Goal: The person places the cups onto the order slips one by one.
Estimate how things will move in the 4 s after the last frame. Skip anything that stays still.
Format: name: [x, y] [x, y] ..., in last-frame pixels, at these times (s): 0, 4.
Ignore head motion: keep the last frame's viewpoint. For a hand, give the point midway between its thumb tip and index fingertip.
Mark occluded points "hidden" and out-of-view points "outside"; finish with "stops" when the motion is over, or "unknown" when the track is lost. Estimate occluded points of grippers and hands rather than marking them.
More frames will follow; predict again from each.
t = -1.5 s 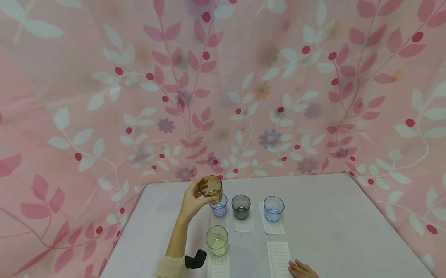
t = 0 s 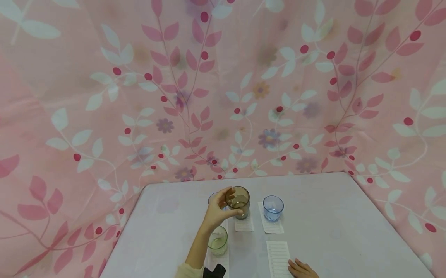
amber glass cup: [238, 201] [282, 249]
left hand: [236, 199] [283, 249]

